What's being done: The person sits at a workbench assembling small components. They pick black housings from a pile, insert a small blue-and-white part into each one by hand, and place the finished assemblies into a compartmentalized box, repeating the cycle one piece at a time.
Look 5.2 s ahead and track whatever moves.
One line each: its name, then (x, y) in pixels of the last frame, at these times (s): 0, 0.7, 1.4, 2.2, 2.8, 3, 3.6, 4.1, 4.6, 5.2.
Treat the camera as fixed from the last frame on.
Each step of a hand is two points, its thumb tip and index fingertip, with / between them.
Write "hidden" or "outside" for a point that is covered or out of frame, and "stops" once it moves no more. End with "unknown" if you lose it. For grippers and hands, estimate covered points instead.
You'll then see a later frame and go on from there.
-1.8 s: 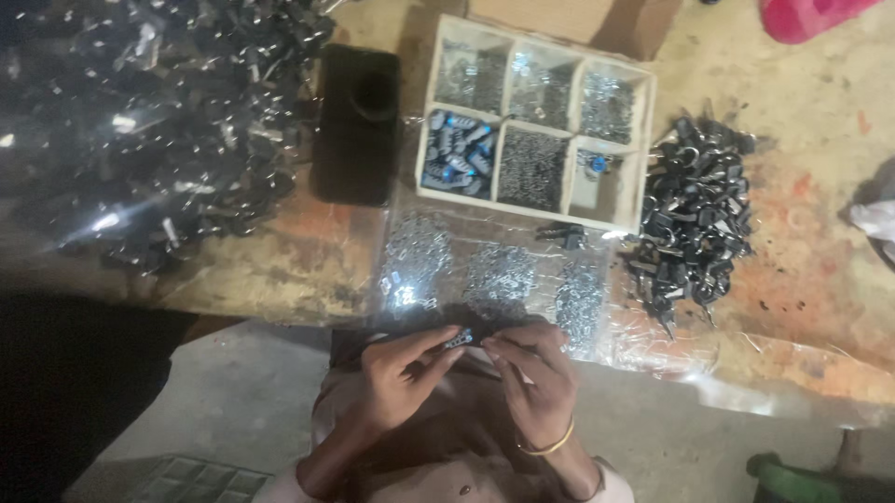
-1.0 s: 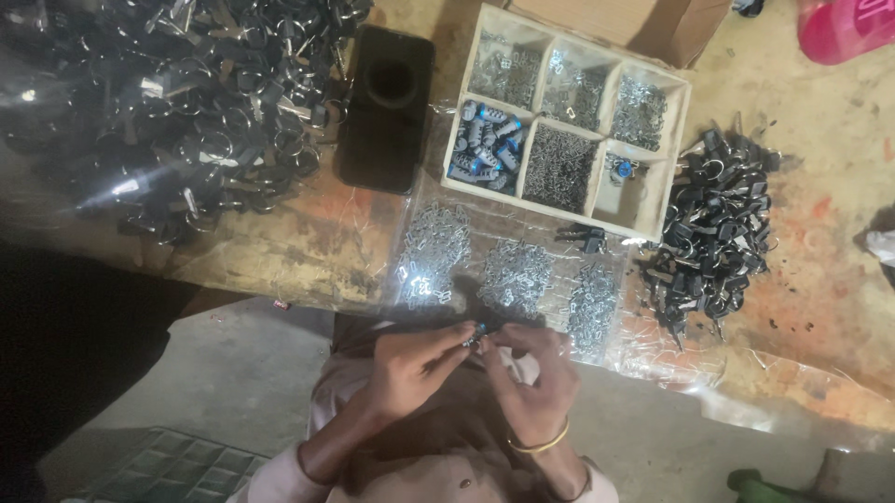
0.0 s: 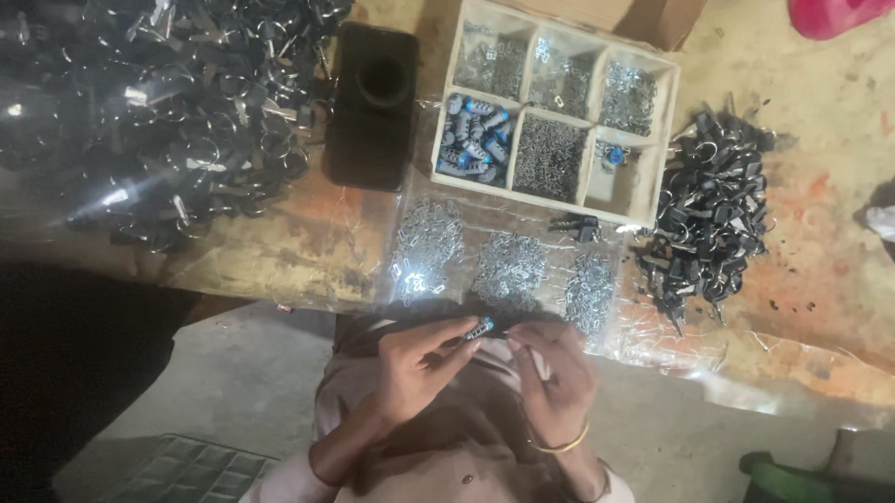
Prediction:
grey lock cylinder with blue cap: (478, 328) (485, 358) (467, 327) (421, 319) (452, 322) (454, 329) (451, 325) (468, 320) (407, 318) (466, 326)
left hand: (471, 346)/(470, 317) (473, 375)/(479, 351) (460, 345)/(460, 315) (415, 341)/(411, 313) (446, 341)/(442, 315) (440, 346)/(443, 326) (438, 345)/(439, 316) (449, 340)/(453, 317) (396, 338)/(391, 313) (459, 344)/(454, 318)
right hand: (518, 344)/(520, 332) (518, 359)/(513, 343) (501, 352)/(490, 331) (470, 336)/(461, 316) (466, 335)/(473, 328) (462, 347)/(464, 340) (509, 325)/(508, 318) (474, 338)/(486, 324) (455, 336)/(444, 318) (489, 339)/(489, 330)

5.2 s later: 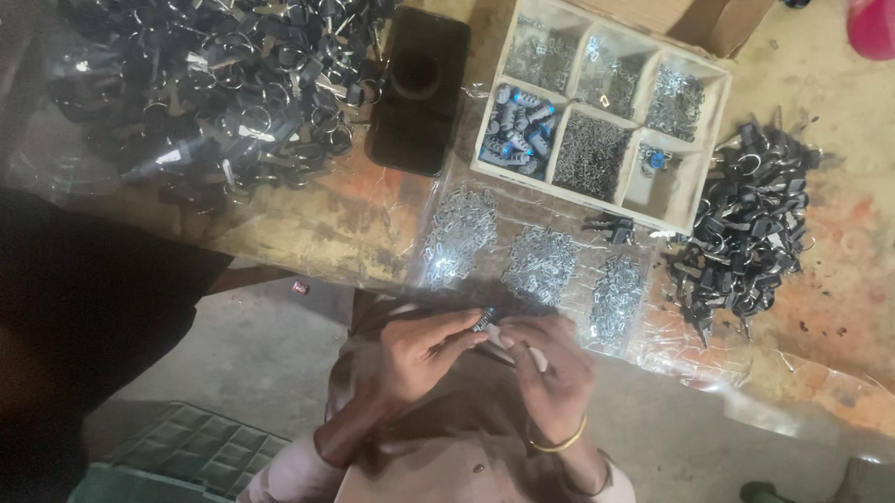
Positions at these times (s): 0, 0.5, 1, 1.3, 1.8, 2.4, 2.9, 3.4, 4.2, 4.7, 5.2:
grey lock cylinder with blue cap: (484, 320) (483, 320) (489, 334) (486, 350) (484, 346) (481, 343) (560, 205) (668, 15) stops
black-headed keys on a ring: (613, 226) (613, 226) (613, 226) (613, 226) (626, 234) (530, 350) (602, 210) (696, 31) stops
black-headed keys on a ring: hidden hidden hidden hidden hidden hidden hidden (696, 295) (603, 231) (589, 239) (589, 239)
left hand: (476, 336)/(473, 311) (476, 336)/(472, 312) (476, 346)/(481, 322) (480, 352)/(480, 339) (471, 346)/(423, 342) (470, 342)/(424, 340) (472, 447)/(470, 419) (485, 380)/(482, 366) (533, 139)/(516, 132) (541, 161)/(566, 133) (547, 168)/(559, 145)
right hand: (507, 334)/(509, 325) (504, 337)/(505, 328) (494, 357)/(497, 322) (499, 367)/(497, 341) (613, 247)/(619, 230) (535, 357)/(528, 347) (714, 294)/(700, 271) (692, 320)/(710, 309) (596, 244)/(598, 220) (571, 182)/(575, 167) (576, 173)/(587, 158)

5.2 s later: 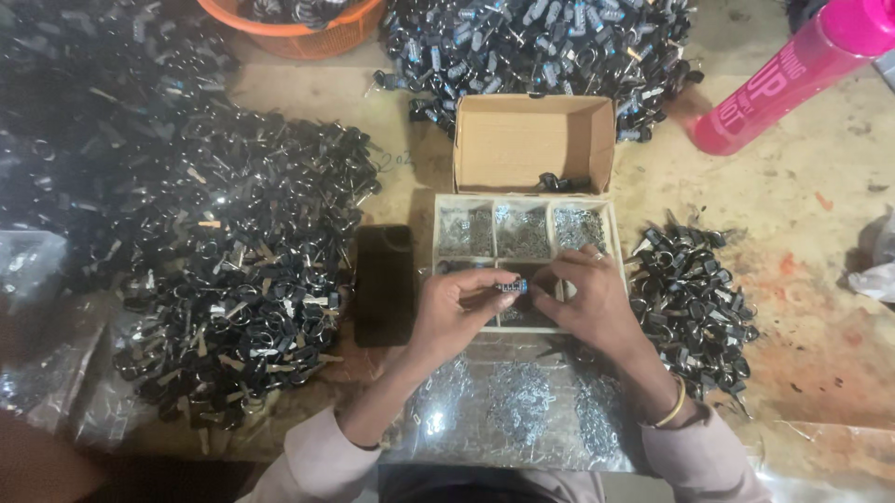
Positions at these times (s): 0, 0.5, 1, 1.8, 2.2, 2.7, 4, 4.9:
grey lock cylinder with blue cap: (513, 286) (521, 295) (521, 302) (521, 305) (520, 307) (524, 305) stops
left hand: (509, 299)/(513, 278) (516, 310)/(514, 288) (521, 313)/(515, 296) stops
right hand: (537, 295)/(540, 281) (541, 285)/(540, 281) (535, 300)/(528, 291) (536, 303)/(527, 299) (534, 310)/(524, 304) (543, 299)/(539, 287) (550, 297)/(545, 287) (538, 295)/(535, 286)

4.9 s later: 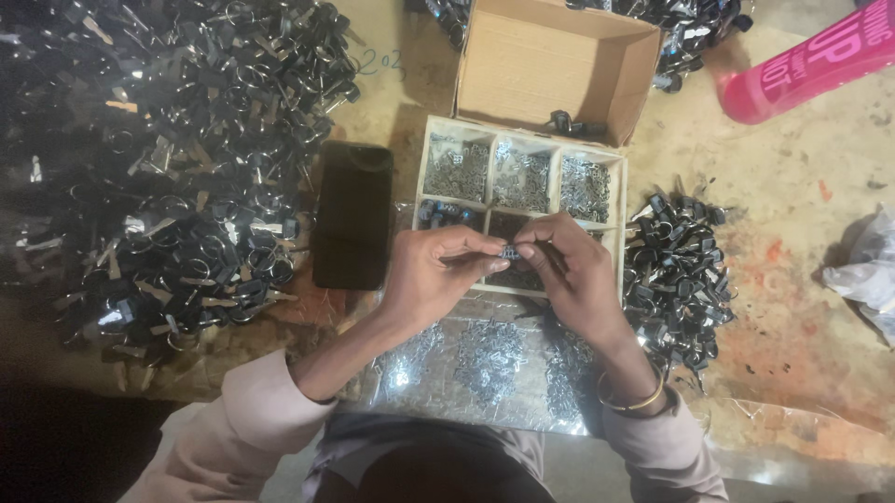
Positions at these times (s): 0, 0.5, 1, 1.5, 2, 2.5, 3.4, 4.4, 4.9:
grey lock cylinder with blue cap: (509, 251) (511, 250) (511, 251) (514, 250) (512, 236) (478, 281) (429, 403) (470, 408) (466, 404)
left hand: (497, 263)/(501, 248) (503, 260)/(505, 248) (503, 261)/(504, 247) (500, 260)/(503, 247) (498, 249)/(497, 234) (459, 296)/(457, 277) (420, 421)/(417, 397) (459, 420)/(458, 403) (456, 420)/(453, 399)
right hand: (522, 249)/(520, 239) (530, 249)/(529, 234) (530, 251)/(529, 238) (529, 243)/(521, 238) (585, 270)/(588, 246) (511, 367)/(530, 366) (473, 420)/(468, 402) (486, 421)/(485, 403) (498, 416)/(495, 411)

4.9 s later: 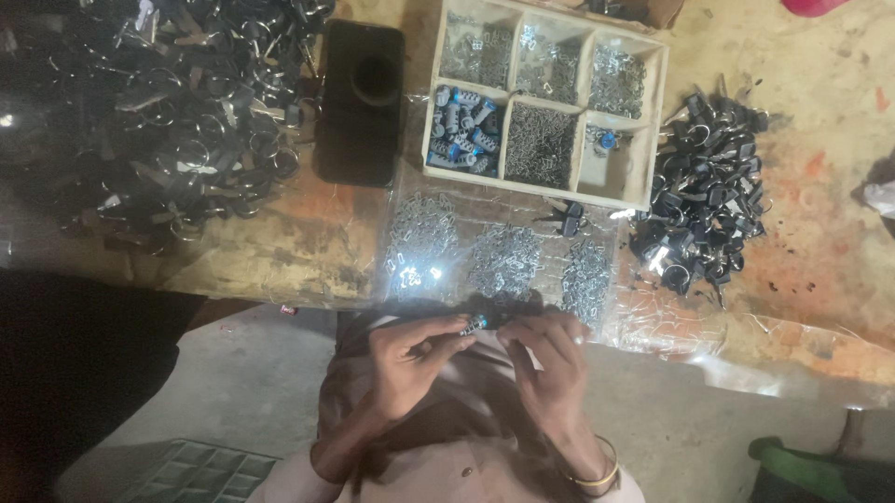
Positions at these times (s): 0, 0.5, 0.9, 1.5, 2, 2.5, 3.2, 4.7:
grey lock cylinder with blue cap: (474, 324) (482, 332) (466, 326) (470, 321) (477, 320) (428, 314) (471, 318) (446, 316)
left hand: (464, 340)/(462, 319) (470, 348)/(468, 333) (458, 341)/(453, 321) (462, 338)/(458, 316) (461, 335)/(463, 313) (420, 330)/(415, 313) (463, 333)/(460, 313) (439, 334)/(433, 313)
right hand: (506, 337)/(504, 331) (499, 347)/(505, 335) (500, 342)/(517, 313) (520, 337)/(522, 327) (491, 335)/(499, 310) (468, 338)/(463, 302) (491, 333)/(493, 325) (532, 340)/(561, 318)

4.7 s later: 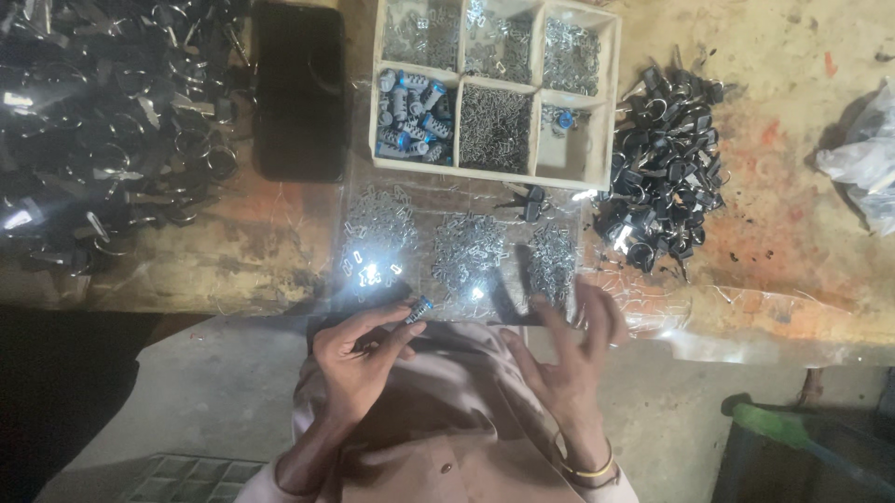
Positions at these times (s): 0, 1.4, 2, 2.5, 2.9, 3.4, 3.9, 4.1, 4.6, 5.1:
grey lock cylinder with blue cap: (418, 310) (390, 297) (436, 302) (445, 307) (455, 331) (438, 325) (441, 345) (516, 434) outside outside
black-headed keys on a ring: (529, 203) (529, 203) (529, 203) (529, 203) (529, 203) (584, 256) (475, 346) (529, 391) outside outside
black-headed keys on a ring: hidden hidden hidden hidden hidden hidden hidden hidden (658, 235) (719, 241)
left hand: (412, 328)/(404, 308) (382, 322)/(372, 302) (426, 321)/(421, 299) (430, 332)/(428, 312) (445, 351)/(446, 333) (437, 327)/(433, 313) (444, 352)/(440, 333) (448, 384)/(440, 354) (430, 365)/(425, 338) (422, 176)/(421, 149)
right hand: (506, 327)/(533, 303) (429, 320)/(439, 290) (458, 316)/(456, 301) (456, 326)/(471, 298) (451, 347)/(463, 320) (569, 261)/(585, 247) (461, 358)/(457, 346) (589, 419)/(587, 414) (655, 248)/(673, 227) (712, 227)/(712, 216)

